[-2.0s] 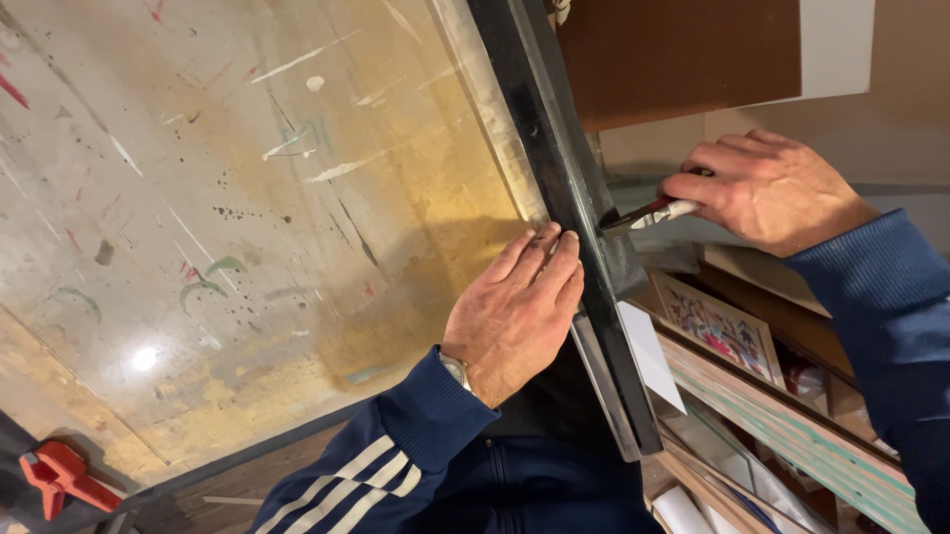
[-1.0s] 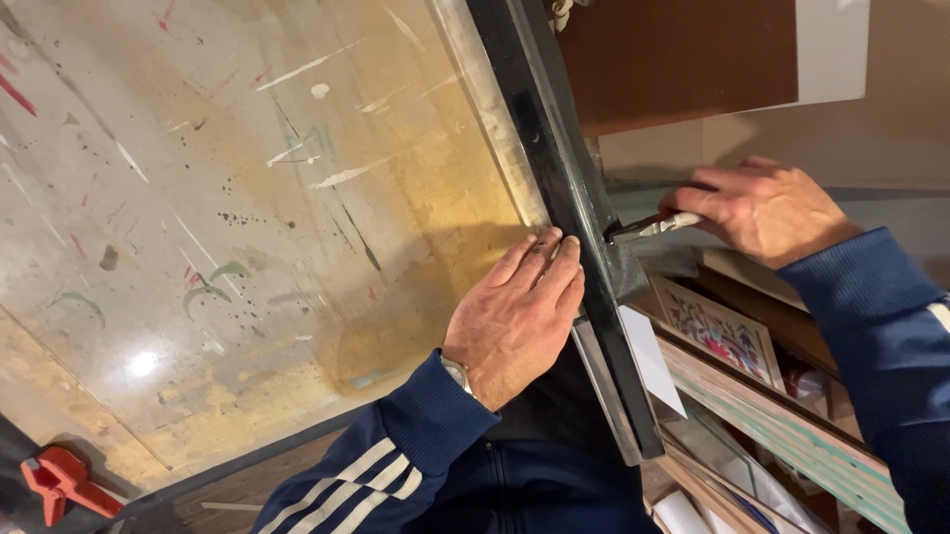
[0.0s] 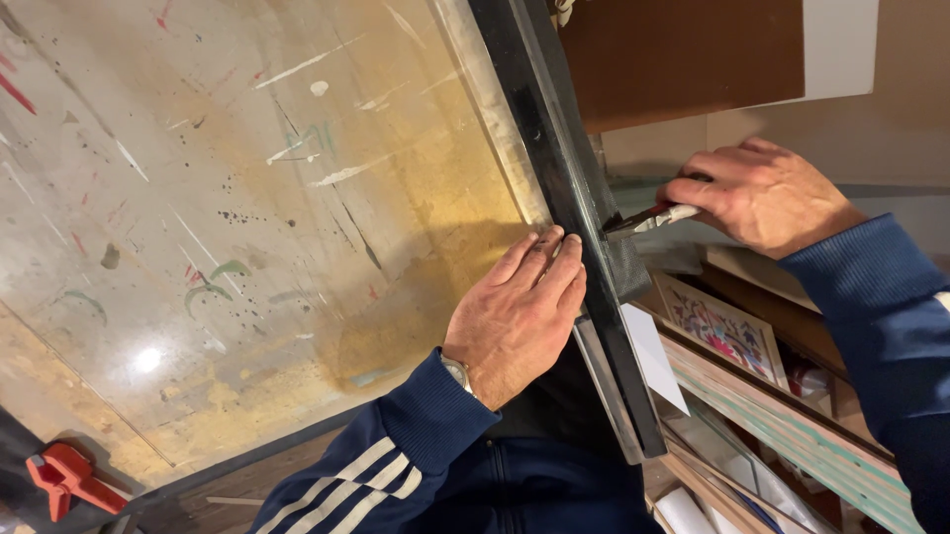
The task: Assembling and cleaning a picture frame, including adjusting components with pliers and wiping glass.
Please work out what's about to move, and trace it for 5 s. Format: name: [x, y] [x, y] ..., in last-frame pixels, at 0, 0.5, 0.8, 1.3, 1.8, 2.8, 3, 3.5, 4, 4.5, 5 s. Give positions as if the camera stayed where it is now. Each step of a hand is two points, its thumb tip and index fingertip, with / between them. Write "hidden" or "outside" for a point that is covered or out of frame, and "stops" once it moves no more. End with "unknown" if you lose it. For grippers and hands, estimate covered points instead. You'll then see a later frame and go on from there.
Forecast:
red-handled pliers: [663, 212] [663, 212] [663, 212] [663, 211] [663, 209] [679, 188] [692, 211] [683, 222] [665, 193] [656, 181] [654, 181]
right hand: [695, 206]/[670, 192] [703, 199]/[680, 193] [708, 204]/[680, 196] [709, 206]/[684, 196] [702, 204]/[674, 186] [688, 204]/[699, 195] [681, 223]/[687, 222] [687, 240]/[693, 228] [684, 197]/[671, 169] [689, 177]/[672, 149] [688, 179]/[674, 149]

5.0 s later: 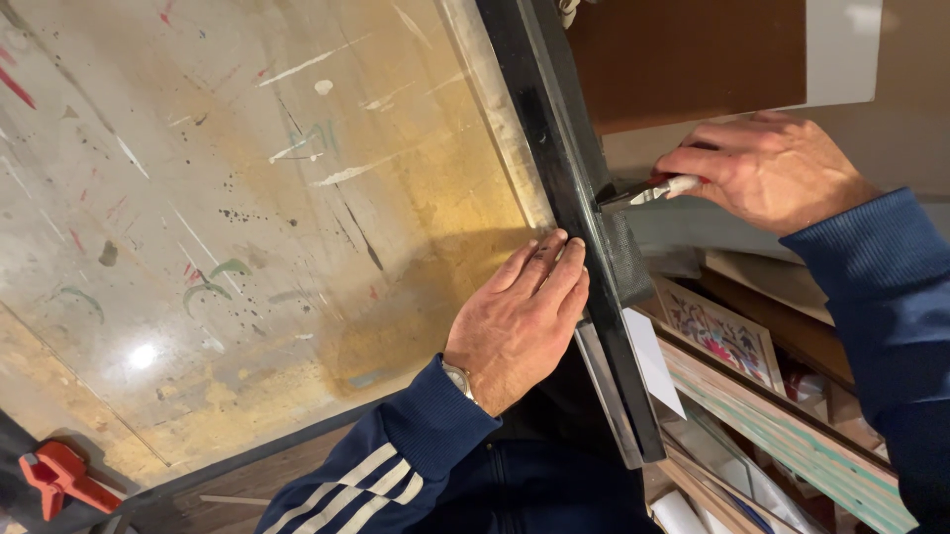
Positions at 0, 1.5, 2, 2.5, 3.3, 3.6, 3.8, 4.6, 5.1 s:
red-handled pliers: [661, 187] [666, 184] [692, 175] [679, 283] [616, 357] [524, 403] [396, 490] [118, 428] outside
left hand: [567, 305]/[576, 263] [576, 305]/[583, 262] [577, 304]/[586, 261] [565, 399]/[568, 383] [505, 529]/[492, 513] outside/[422, 503] outside/[379, 511] outside outside
right hand: [695, 185]/[681, 155] [683, 191]/[669, 163] [695, 185]/[691, 159] [668, 297]/[686, 296] [614, 371]/[623, 360] [526, 437]/[519, 399] outside/[380, 514] [303, 525]/[300, 488] [513, 504]/[543, 490]

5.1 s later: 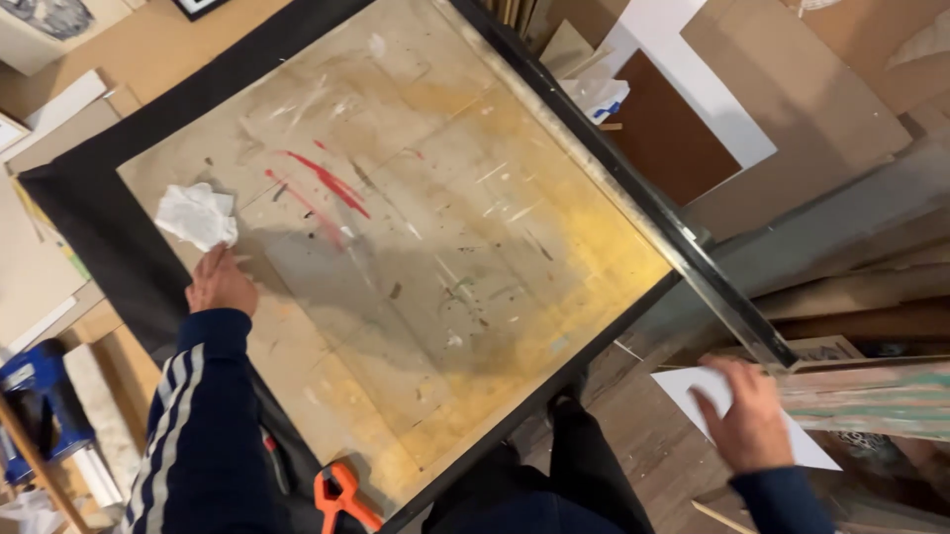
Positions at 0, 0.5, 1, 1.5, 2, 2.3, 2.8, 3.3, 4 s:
long black and clear straightedge: [609, 175] [605, 161] [524, 144] [431, 84] [404, 91] stops
crumpled white wiping cloth: [197, 215] [256, 280] [312, 370] [343, 451] [339, 437] [337, 413] [339, 403] [336, 387] [283, 388]
clear glass sheet: [463, 279] [463, 279] [463, 279] [463, 279] [463, 279] [474, 254] [478, 240] [487, 230] [487, 230]
left hand: [245, 277]/[231, 249] [242, 312]/[235, 300] [278, 419]/[276, 416] [312, 473]/[310, 481] [322, 469]/[323, 477] [313, 437]/[325, 434] [315, 421]/[312, 413] [328, 400]/[317, 397] [210, 477]/[189, 478]
right hand: [693, 393]/[708, 359] [728, 322]/[748, 298] [724, 137]/[718, 100] [605, 12]/outside [571, 68]/[570, 55] [586, 135]/[582, 123] [594, 139]/[582, 124] [620, 124]/[620, 110] [564, 226]/[558, 228]

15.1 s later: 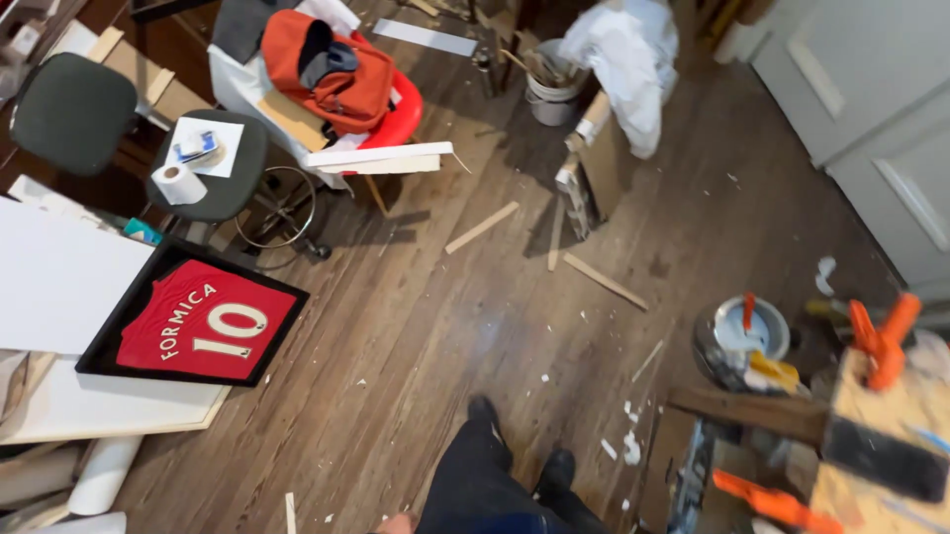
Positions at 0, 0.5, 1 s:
left hand: [419, 521]/[419, 517] [362, 412]/[363, 413] [262, 313]/[264, 310]

